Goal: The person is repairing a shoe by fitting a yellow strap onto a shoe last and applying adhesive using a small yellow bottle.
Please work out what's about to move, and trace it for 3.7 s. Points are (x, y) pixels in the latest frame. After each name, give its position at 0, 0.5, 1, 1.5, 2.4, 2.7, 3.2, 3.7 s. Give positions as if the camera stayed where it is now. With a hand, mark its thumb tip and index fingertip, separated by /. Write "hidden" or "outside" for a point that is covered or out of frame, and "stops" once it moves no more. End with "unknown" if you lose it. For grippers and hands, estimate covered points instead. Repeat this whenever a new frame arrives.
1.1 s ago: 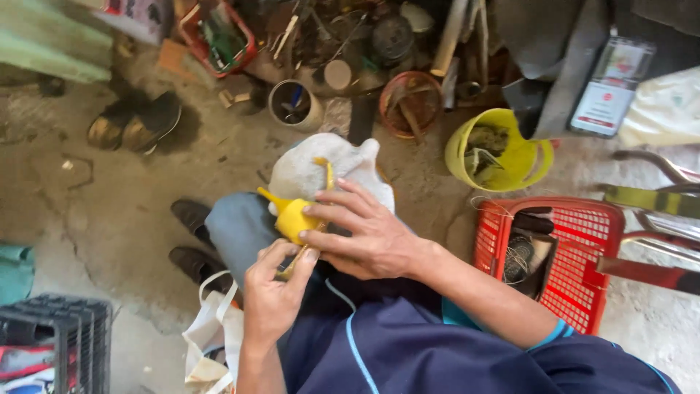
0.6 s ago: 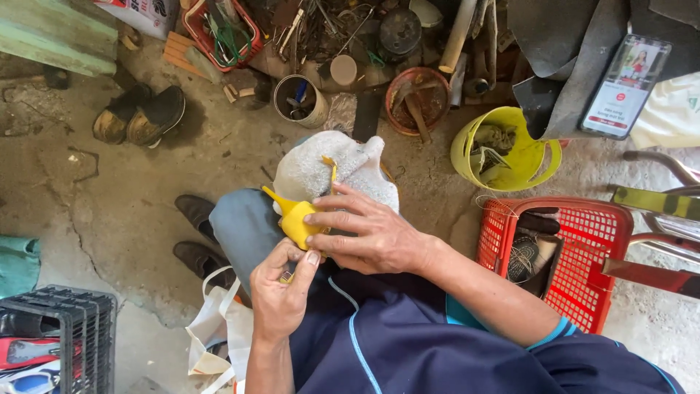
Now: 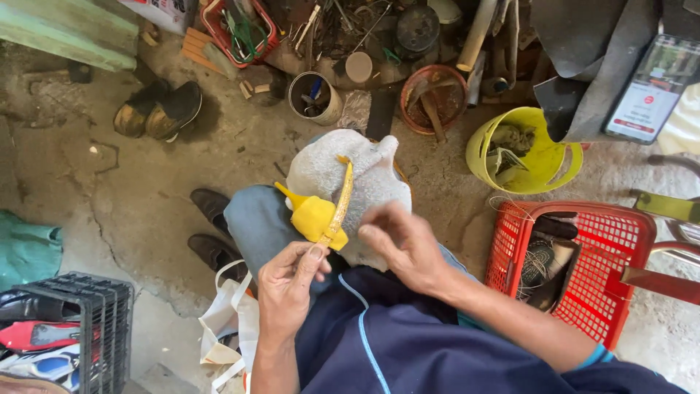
yellow strap: (341, 206) (341, 205) (337, 215) (345, 211) (349, 215) (349, 214) (359, 212) (354, 214)
left hand: (318, 249)/(329, 255) (325, 250)/(328, 260) (321, 267)/(324, 278) (329, 258)/(335, 266) (331, 267)/(338, 276) (327, 260)/(334, 256) (328, 249)/(333, 258) (336, 256)/(342, 270)
right hand: (359, 234)/(359, 227) (337, 240)/(329, 247) (338, 244)/(332, 253) (338, 244)/(328, 232) (348, 224)/(350, 237) (355, 237)/(345, 234) (355, 234)/(348, 234) (344, 233)/(337, 232)

